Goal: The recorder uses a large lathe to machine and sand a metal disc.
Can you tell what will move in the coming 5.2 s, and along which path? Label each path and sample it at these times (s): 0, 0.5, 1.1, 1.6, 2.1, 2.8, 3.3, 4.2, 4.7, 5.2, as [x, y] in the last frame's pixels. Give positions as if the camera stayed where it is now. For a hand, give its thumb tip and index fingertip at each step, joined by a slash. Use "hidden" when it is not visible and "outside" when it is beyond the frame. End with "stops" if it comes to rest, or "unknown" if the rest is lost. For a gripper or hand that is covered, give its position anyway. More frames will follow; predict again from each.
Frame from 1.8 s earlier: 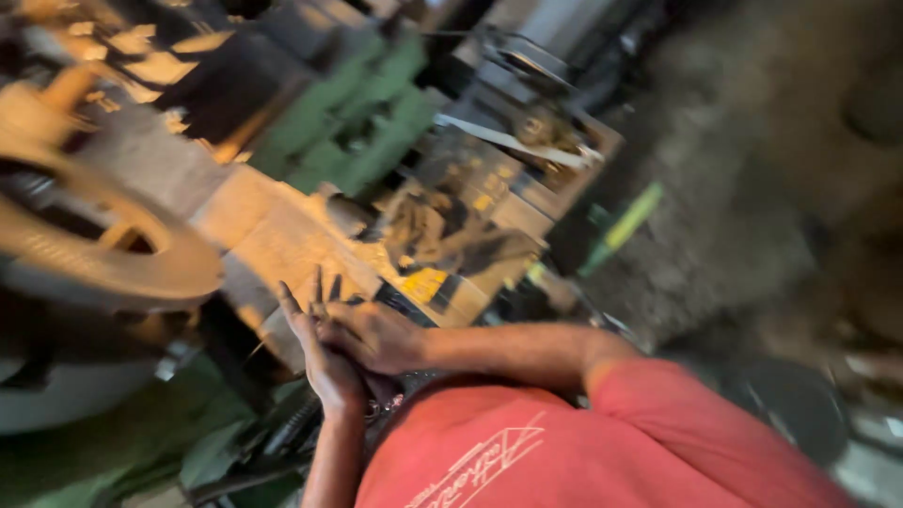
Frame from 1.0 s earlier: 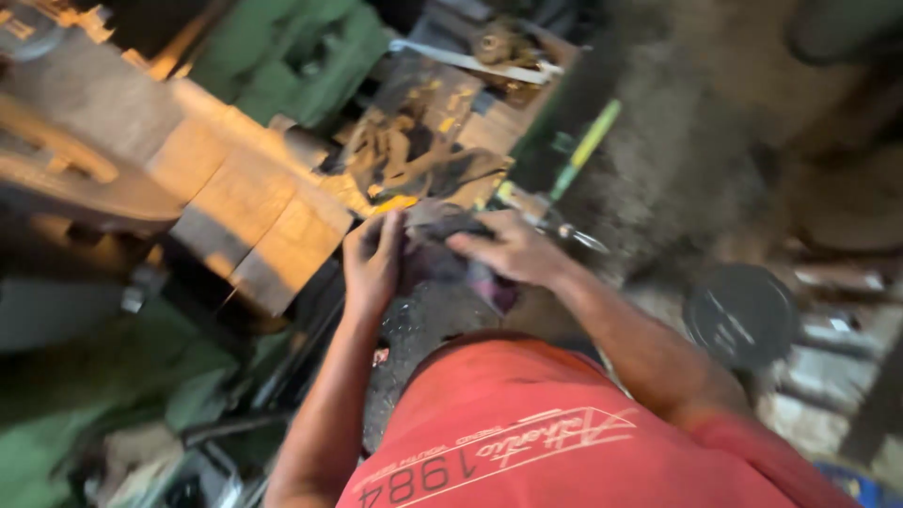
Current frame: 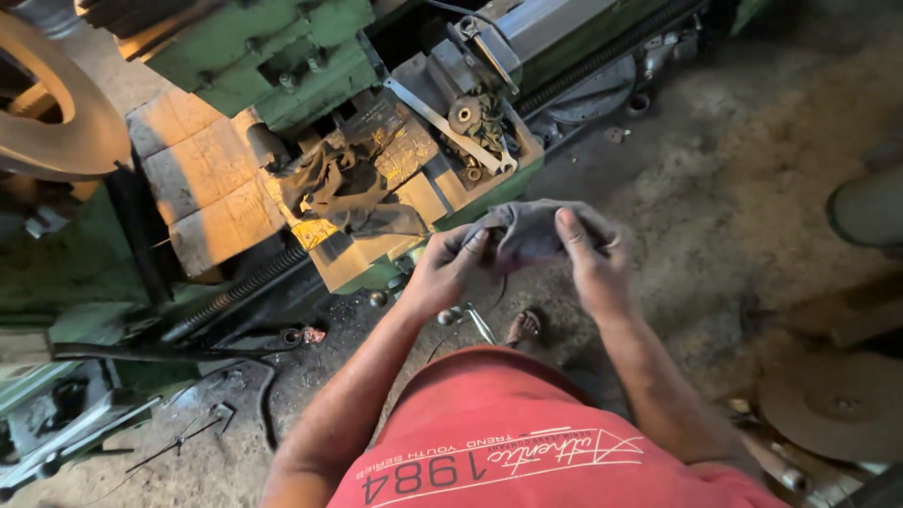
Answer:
grey and purple rag: [525, 234] [515, 240] [631, 187] [666, 104] [696, 76] outside [691, 27] [657, 41] [652, 37] [619, 71]
thin black hose: [483, 20] [483, 20] [483, 20] [483, 20] outside [471, 52] [484, 47] [516, 62] [507, 57] [507, 57]
left hand: [488, 237]/[499, 241] [477, 203]/[497, 208] [630, 136]/[625, 129] [608, 98]/[602, 85] [562, 32]/[558, 27] [541, 46]/[537, 52] [554, 39]/[557, 37] [593, 29]/[587, 10] [611, 35]/[610, 46] [631, 102]/[626, 94]
right hand: [559, 215]/[542, 213] [574, 252]/[573, 258] [652, 182]/[625, 188] [687, 110]/[669, 111] [720, 67]/[703, 63] outside [696, 18]/[685, 23] [658, 40]/[649, 37] [670, 20]/[653, 27] [622, 45]/[614, 54]

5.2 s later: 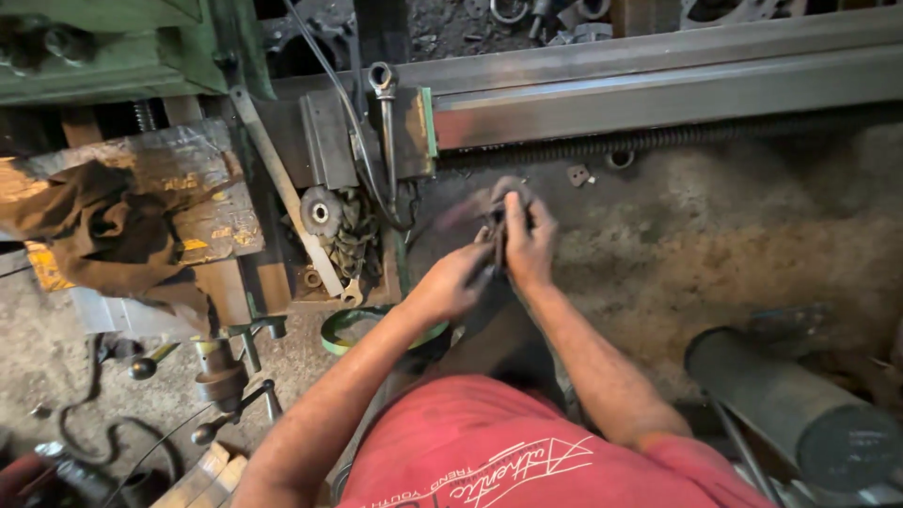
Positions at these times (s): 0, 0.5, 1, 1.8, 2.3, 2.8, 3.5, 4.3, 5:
grey and purple rag: [497, 223] [502, 90] [496, 94] [482, 69] [560, 90] [611, 88] [793, 143] [708, 102] [402, 169]
left hand: [487, 271]/[492, 252] [474, 263]/[475, 252] [478, 265]/[482, 252] [483, 272]/[486, 263] [468, 278]/[477, 270] [439, 296]/[447, 289] [355, 301]/[368, 297] [434, 296]/[432, 290] [391, 343]/[396, 336]
right hand: [510, 200]/[505, 195] [501, 115]/[506, 100] [498, 122]/[497, 110] [478, 90]/[490, 60] [544, 108]/[570, 89] [591, 106]/[618, 91] [773, 143]/[783, 140] [683, 103]/[684, 95] [416, 194]/[419, 182]

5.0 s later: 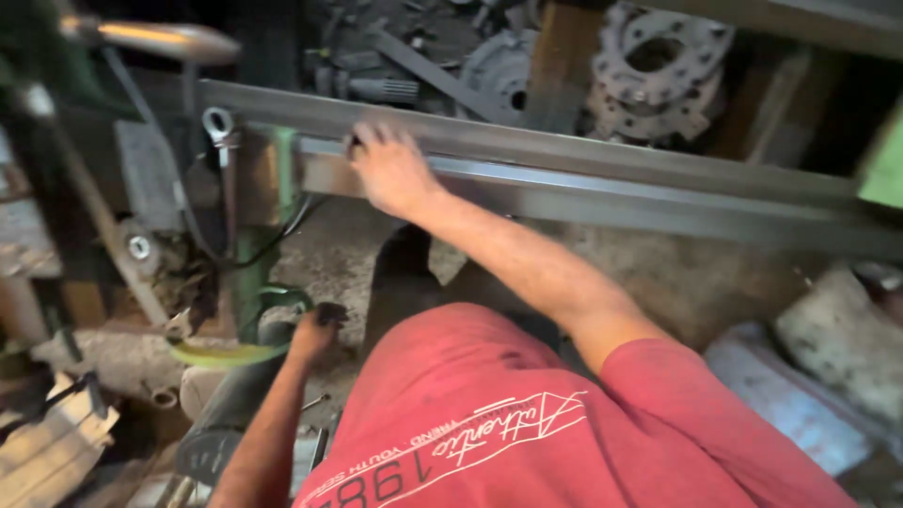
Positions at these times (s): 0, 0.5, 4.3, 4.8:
grey and purple rag: [357, 144] [727, 187] outside outside
left hand: [337, 317]/[343, 309] [351, 296]/[357, 293] unknown
right hand: [371, 173]/[375, 160] [736, 195]/[749, 184] outside [494, 2]/outside

